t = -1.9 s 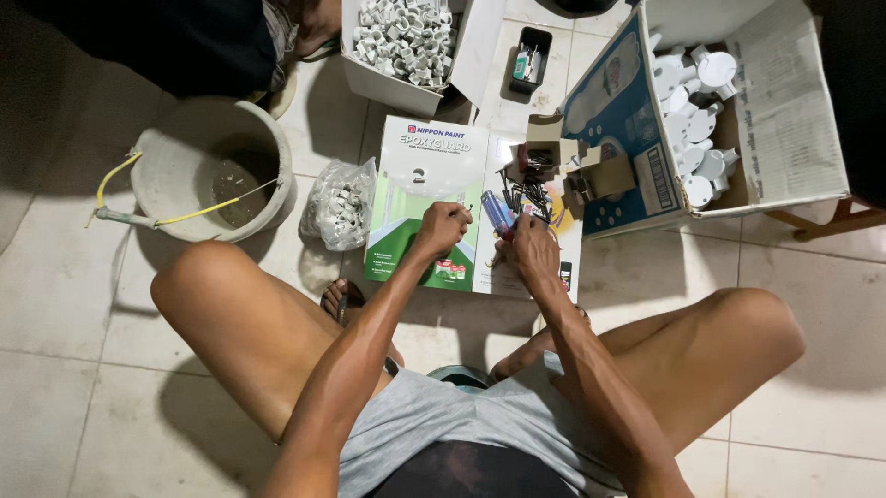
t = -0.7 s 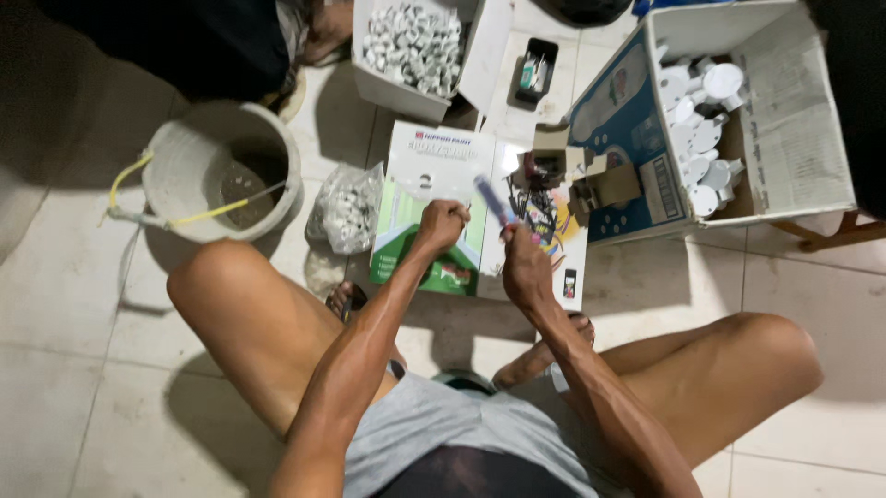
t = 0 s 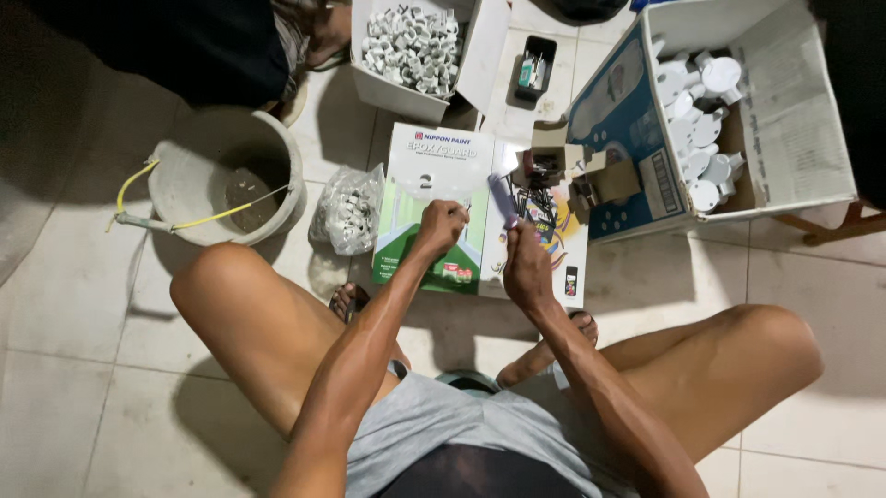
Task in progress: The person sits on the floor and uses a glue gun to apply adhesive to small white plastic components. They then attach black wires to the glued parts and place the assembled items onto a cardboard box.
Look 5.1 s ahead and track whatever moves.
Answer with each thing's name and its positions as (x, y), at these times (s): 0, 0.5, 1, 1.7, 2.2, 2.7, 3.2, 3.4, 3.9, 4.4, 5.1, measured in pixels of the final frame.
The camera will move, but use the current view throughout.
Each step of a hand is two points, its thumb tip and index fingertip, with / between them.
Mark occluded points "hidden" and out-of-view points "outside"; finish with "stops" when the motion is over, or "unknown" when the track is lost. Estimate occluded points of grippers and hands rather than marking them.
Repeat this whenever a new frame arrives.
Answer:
left hand: (464, 214)/(470, 222) (458, 218)/(468, 223) (462, 215)/(469, 223) (464, 210)/(469, 219) (463, 211)/(468, 222) (462, 210)/(465, 225) (458, 194)/(456, 204) (462, 198)/(463, 207) (478, 208)/(472, 211) (431, 199)/(428, 184) (429, 200)/(427, 181)
right hand: (511, 232)/(510, 235) (506, 232)/(507, 236) (502, 240)/(503, 244) (508, 232)/(506, 235) (509, 229)/(505, 234) (515, 227)/(508, 238) (517, 240)/(531, 243) (515, 220)/(517, 222) (475, 223)/(482, 210) (464, 196)/(465, 208) (527, 211)/(526, 182)

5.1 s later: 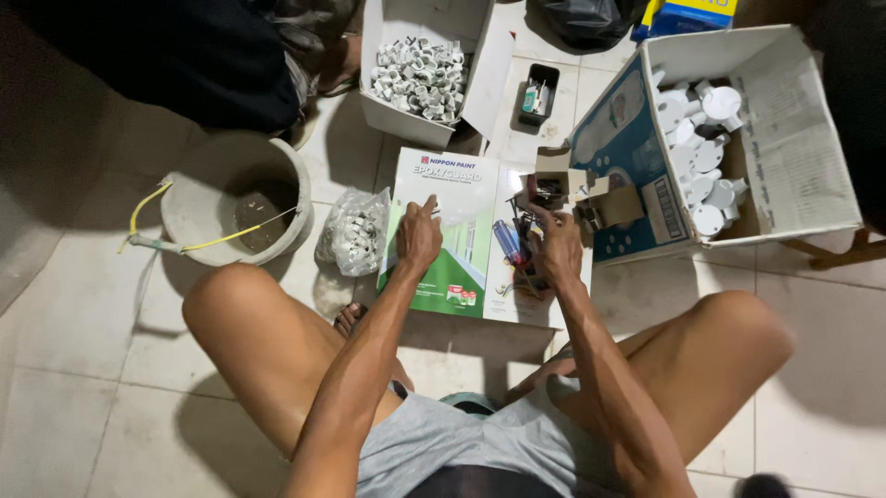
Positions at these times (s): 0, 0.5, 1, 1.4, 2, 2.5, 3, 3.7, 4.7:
blue-handled screwdriver: (512, 248) (512, 248) (512, 248) (512, 248) hidden hidden hidden (512, 244) (497, 237)
white plastic cable clip: hidden hidden (449, 232) (459, 239) (474, 247) (478, 249) (477, 248) (466, 245) (465, 245)
black nail: hidden hidden hidden hidden (486, 245) (482, 247) (481, 244) (469, 235) (468, 237)
left hand: (435, 223)/(434, 204) (447, 236)/(445, 226) (452, 236)/(444, 230) (467, 243)/(466, 244) (480, 252)/(481, 254) (481, 256)/(487, 259) (479, 249)/(485, 255) (468, 243)/(473, 247) (462, 243)/(471, 244)
right hand: (532, 235)/(532, 207) (536, 245)/(533, 238) (540, 245)/(541, 236) (552, 237)/(549, 233) (492, 245)/(492, 242) (486, 244)/(485, 242) (486, 244)/(485, 241) (517, 269)/(526, 270) (502, 262)/(499, 264)

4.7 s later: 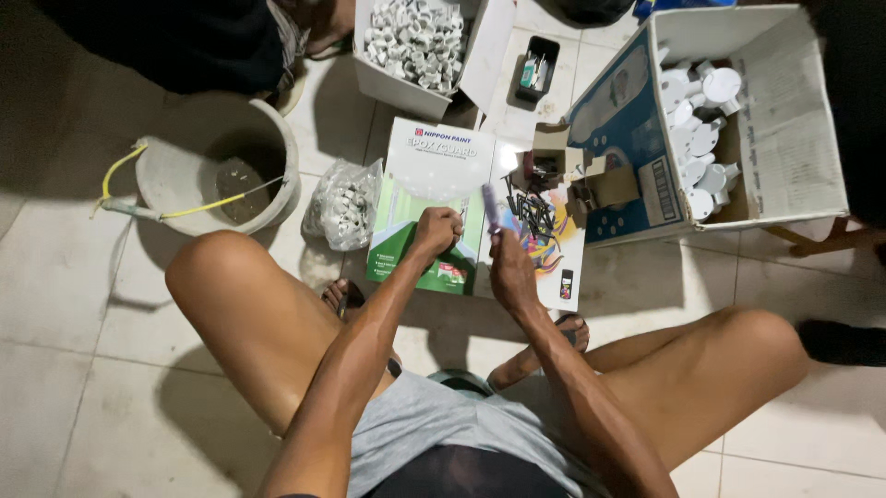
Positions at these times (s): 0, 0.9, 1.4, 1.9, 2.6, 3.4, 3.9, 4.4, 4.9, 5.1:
blue-handled screwdriver: (491, 214) (474, 231) (472, 231) (504, 222) stops
white plastic cable clip: (458, 223) (457, 226) (453, 227) (451, 199) (480, 231) (478, 243) hidden hidden hidden hidden
black nail: (461, 214) hidden hidden (447, 185) (480, 220) hidden hidden hidden hidden hidden
left hand: (455, 221)/(464, 222) (454, 224)/(463, 225) (451, 222)/(458, 223) (450, 189)/(452, 194) (480, 220)/(479, 229) (446, 230)/(444, 234) (445, 236)/(442, 233) (442, 239)/(441, 236) (366, 219)/(362, 206) (368, 218)/(369, 192)
right hand: (497, 240)/(493, 242) (481, 250)/(488, 259) (485, 259)/(488, 257) (507, 243)/(517, 242) (480, 230)/(483, 215) (472, 238)/(474, 237) (451, 89)/(454, 85) (464, 241)/(465, 235) stops

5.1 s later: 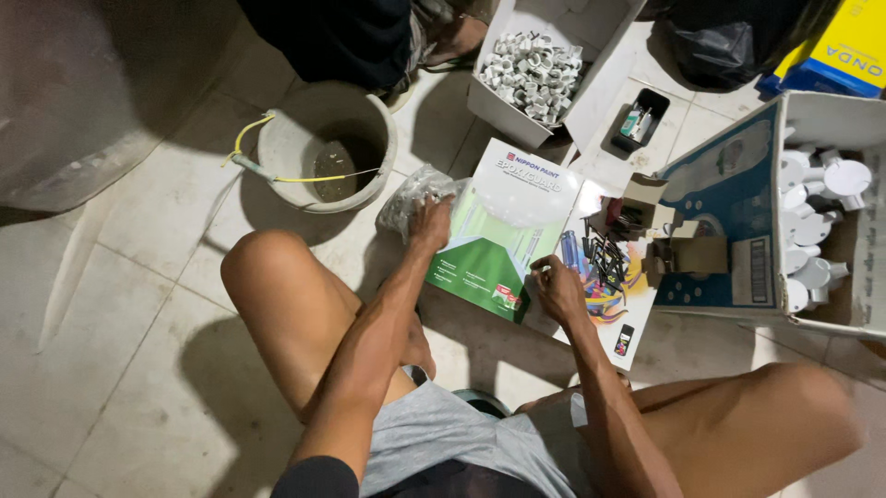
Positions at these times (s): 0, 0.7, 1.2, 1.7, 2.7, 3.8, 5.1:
handful of white plastic clips: hidden hidden hidden hidden (437, 196) (439, 203) (517, 214)
left hand: (444, 223)/(452, 199) (454, 202)/(459, 207) (450, 209)/(447, 217) (449, 203)/(470, 183) (441, 210)/(436, 198) (444, 219)/(446, 211) (522, 247)/(525, 233)

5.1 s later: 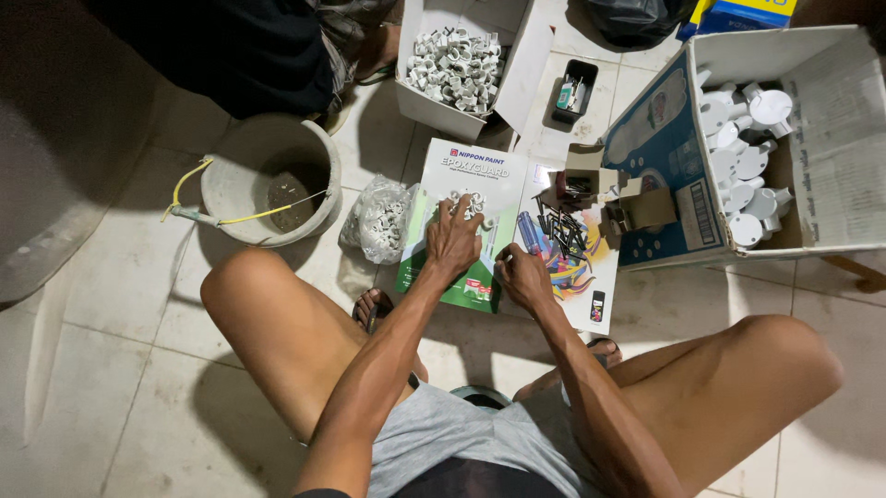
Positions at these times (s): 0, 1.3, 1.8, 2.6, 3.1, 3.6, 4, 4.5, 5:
left hand: (476, 239)/(476, 225) (501, 239)/(506, 226) (497, 250)/(506, 238) (513, 243)/(511, 240) (504, 238)/(511, 246) stops
right hand: (500, 264)/(502, 260) (553, 242)/(552, 234) (547, 237)/(547, 228) (545, 243)/(550, 238) (546, 229)/(552, 227) (543, 229)/(545, 221) (539, 231)/(543, 222) (522, 242)/(518, 224) (512, 235)/(510, 227)

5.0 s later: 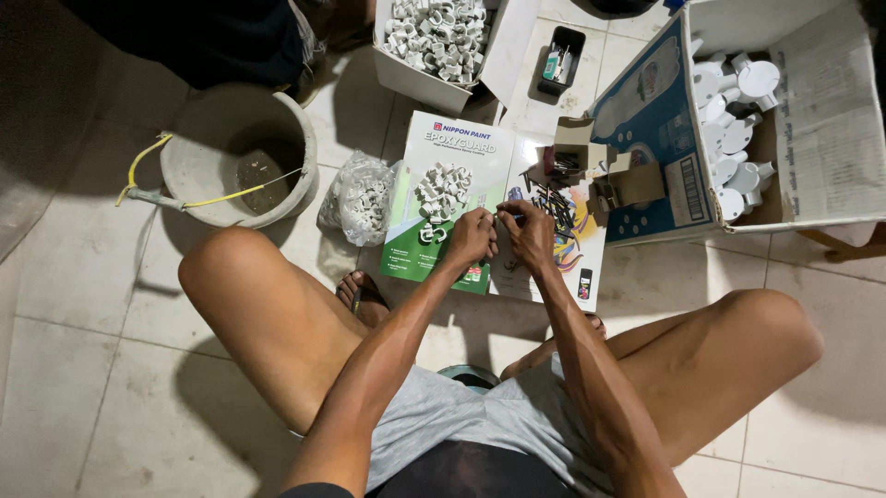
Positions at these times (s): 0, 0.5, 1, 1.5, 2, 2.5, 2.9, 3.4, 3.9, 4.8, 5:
blue-handled screwdriver: (515, 194) (515, 194) (517, 203) (519, 210) (520, 216) (529, 192) (523, 205) (513, 211) (528, 207) (510, 211) (536, 206)
white plastic cable clip: (494, 219) (496, 215) (499, 208) (495, 196) (494, 195) stops
black nail: (500, 212) (499, 208) (503, 202) (496, 189) stops
left hand: (489, 217)/(498, 226) (490, 211)/(498, 223) (497, 207)/(502, 218) (497, 196)/(502, 209) (492, 191)/(498, 204) (488, 191)/(493, 205) (491, 189)/(493, 204) (482, 192)/(491, 202) (489, 190)/(494, 203) (482, 189)/(488, 199) (483, 184)/(493, 197)
right hand: (500, 214)/(498, 206) (499, 211)/(498, 206) (504, 206)/(505, 199) (516, 220)/(497, 183) (510, 233)/(534, 214) (530, 219)/(534, 210) (524, 226)/(524, 214) (512, 233)/(515, 227) (520, 231)/(520, 216) (508, 237)/(517, 245) (529, 225)/(524, 225)

